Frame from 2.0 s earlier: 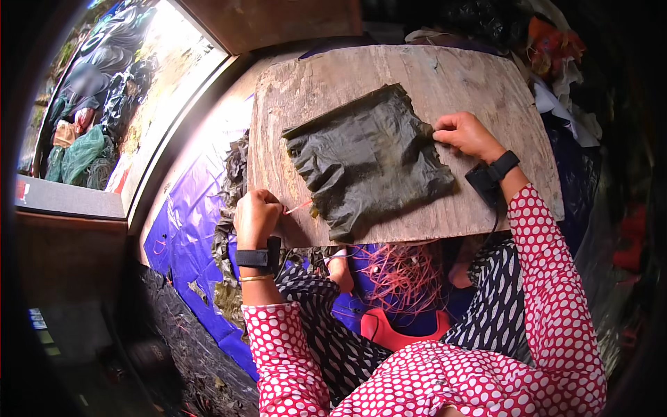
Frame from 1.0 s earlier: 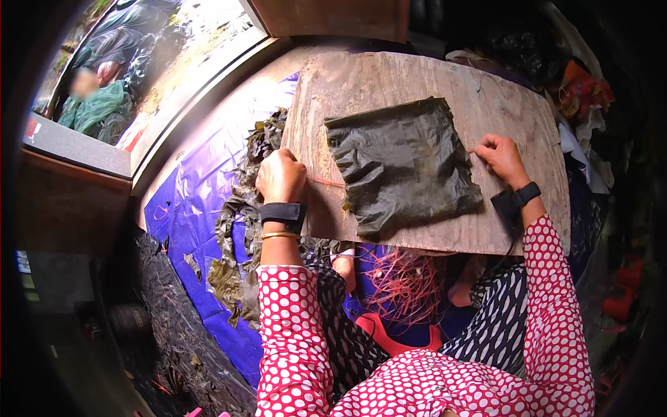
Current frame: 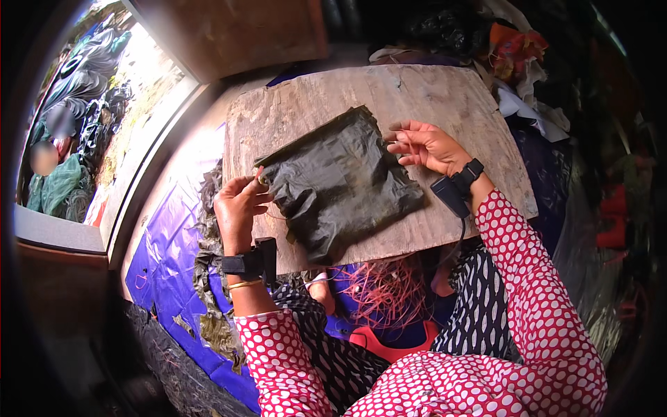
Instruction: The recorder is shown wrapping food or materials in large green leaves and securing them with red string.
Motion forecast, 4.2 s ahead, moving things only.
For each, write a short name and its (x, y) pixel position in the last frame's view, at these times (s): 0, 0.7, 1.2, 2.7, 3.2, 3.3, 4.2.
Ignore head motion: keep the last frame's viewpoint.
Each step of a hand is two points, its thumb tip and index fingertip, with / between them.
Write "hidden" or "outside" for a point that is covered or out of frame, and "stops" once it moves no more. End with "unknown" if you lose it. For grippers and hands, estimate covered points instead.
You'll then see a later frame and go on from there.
red string: (273, 214) (265, 216) (262, 210) (341, 149) (342, 157) stops
left hand: (255, 178)/(259, 178) (223, 199)/(227, 199) (239, 173)/(237, 171) (334, 157)/(336, 153) (325, 161)/(330, 156) (325, 166)/(329, 159) (328, 171)/(325, 170)
right hand: (401, 133)/(390, 128) (396, 132)/(392, 136) (387, 129)/(383, 129) (352, 146)/(354, 148) (346, 197)/(348, 190) (343, 189)/(344, 181) (347, 149)/(335, 159)

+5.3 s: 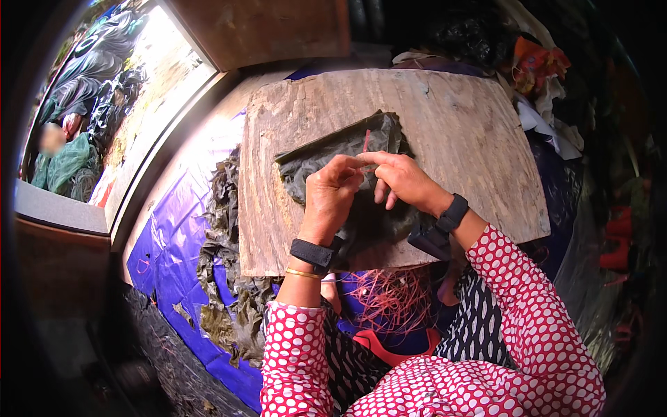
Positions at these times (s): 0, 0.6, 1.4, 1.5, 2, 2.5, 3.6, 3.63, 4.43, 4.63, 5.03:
red string: (365, 151) (369, 163) (358, 171) (358, 171) (355, 172) (357, 176) (363, 177) stops
left hand: (358, 178)/(359, 170) (365, 190)/(366, 183) (363, 174)/(361, 175) (365, 175)/(362, 175) (362, 174)/(359, 173) (359, 178)/(360, 175) (358, 176)/(356, 167) stops
right hand: (378, 170)/(359, 161) (382, 166)/(366, 158) (369, 180)/(362, 165) (370, 171)/(364, 171) (367, 171)/(360, 169) (368, 173)/(360, 172) (366, 174)/(365, 177) (366, 174)/(366, 177) (367, 174)/(363, 178) (367, 174)/(364, 177) (372, 173)/(370, 176)

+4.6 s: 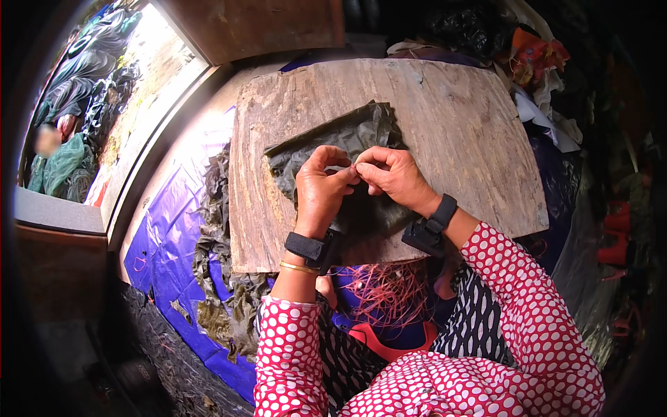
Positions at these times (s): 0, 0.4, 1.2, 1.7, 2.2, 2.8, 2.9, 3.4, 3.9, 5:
folded dark green leaf stack: (355, 190) (355, 190) (355, 190) (355, 190) (347, 181) (343, 184) (344, 182) (350, 183) (350, 185) (359, 186)
red string: (353, 170) (357, 171) (360, 175) (355, 172) (365, 172) stops
left hand: (354, 166)/(347, 157) (351, 170)/(347, 160) (343, 180)/(343, 166) (307, 190)/(304, 167) (302, 207)/(298, 196) (302, 210)/(295, 217) (302, 212)/(297, 216) (313, 208)/(299, 217) (304, 200)/(297, 205) (309, 197)/(306, 189)
right hand: (360, 166)/(356, 170) (365, 165)/(363, 168) (375, 163)/(369, 159) (395, 157)/(394, 138) (402, 158)/(406, 152) (410, 158)/(410, 158) (411, 158)/(413, 158) (408, 162)/(416, 155) (380, 231)/(382, 228) (383, 229)/(383, 220)

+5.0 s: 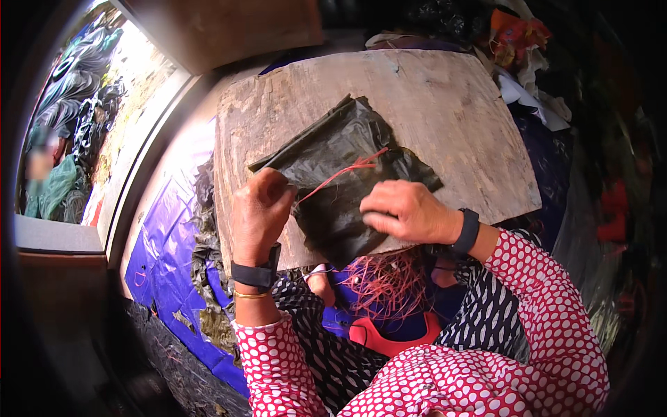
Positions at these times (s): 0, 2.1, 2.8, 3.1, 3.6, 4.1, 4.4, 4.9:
folded dark green leaf stack: (342, 177) (356, 171) (342, 174) (354, 174) (375, 187) stops
red string: (351, 167) (363, 158) (353, 162) (351, 162) (372, 174) (378, 179) (372, 177) (370, 178)
left hand: (295, 194)/(291, 187) (319, 188)/(312, 174) (290, 147)/(284, 135) (289, 155)/(287, 150) (312, 185)/(304, 184) (316, 165)/(313, 166) (305, 173)/(303, 171) (314, 158)/(316, 147)
right hand: (374, 222)/(373, 212) (396, 163)/(391, 151) (397, 172)/(395, 160) (394, 222)/(391, 214) (423, 172)/(413, 164) (373, 157)/(381, 160) (381, 147)/(384, 153) (407, 139)/(402, 132)

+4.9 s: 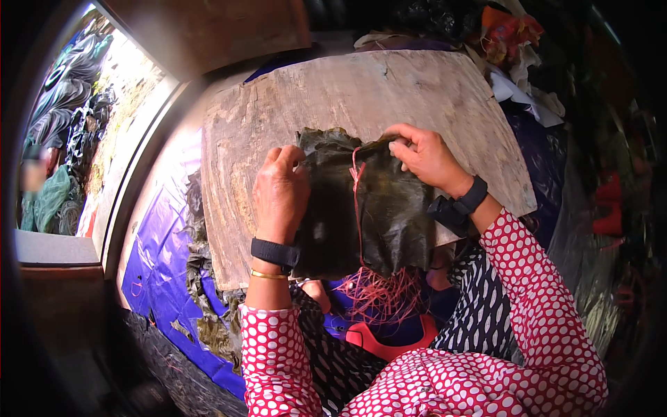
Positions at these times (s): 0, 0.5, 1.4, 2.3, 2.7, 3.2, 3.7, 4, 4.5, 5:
left hand: (297, 169)/(299, 158) (349, 171)/(351, 150) (359, 173)/(354, 147) (343, 235)/(336, 222) (342, 251)/(343, 223) (341, 256)/(348, 236) (338, 228)/(336, 218) (351, 235)/(349, 207) (358, 227)/(357, 208) (353, 226)/(349, 206)
right hand: (394, 145)/(389, 137) (380, 155)/(375, 145) (383, 148)/(375, 137) (380, 148)/(375, 136) (374, 258)/(376, 246) (386, 262)/(375, 249) (384, 247)/(380, 240) (389, 225)/(388, 216) (406, 181)/(404, 168) (392, 211)/(387, 199)

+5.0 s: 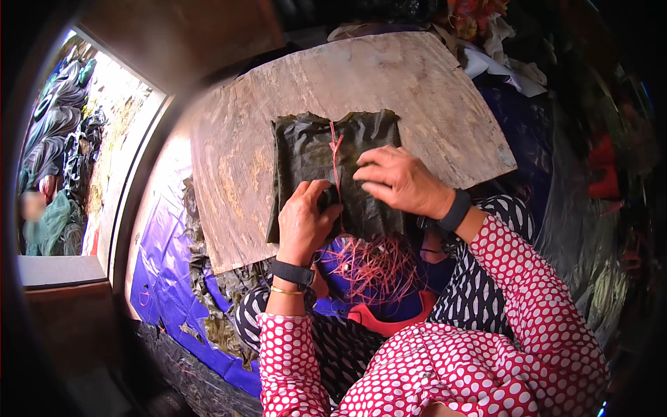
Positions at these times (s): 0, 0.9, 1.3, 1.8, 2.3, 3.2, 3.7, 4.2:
folded dark green leaf stack: (338, 175) (339, 173) (337, 177) (339, 177) (317, 185) (319, 197) (153, 209) (222, 325)
red string: (335, 158) (337, 159) (335, 160) (336, 161) (313, 169) (321, 194) (131, 198) (208, 318)
left hand: (335, 206)/(328, 187) (333, 202)/(325, 193) (326, 204)/(323, 194) (283, 202)/(268, 201) (242, 180)/(239, 173) (328, 213)/(345, 205) (133, 218)/(134, 210) (216, 331)/(217, 324)
right hand: (369, 187)/(363, 175) (359, 202)/(347, 192) (381, 163)/(378, 160) (395, 165)/(408, 176) (363, 205)/(372, 210) (360, 237)/(365, 249) (369, 232)/(365, 237) (380, 232)/(378, 236)

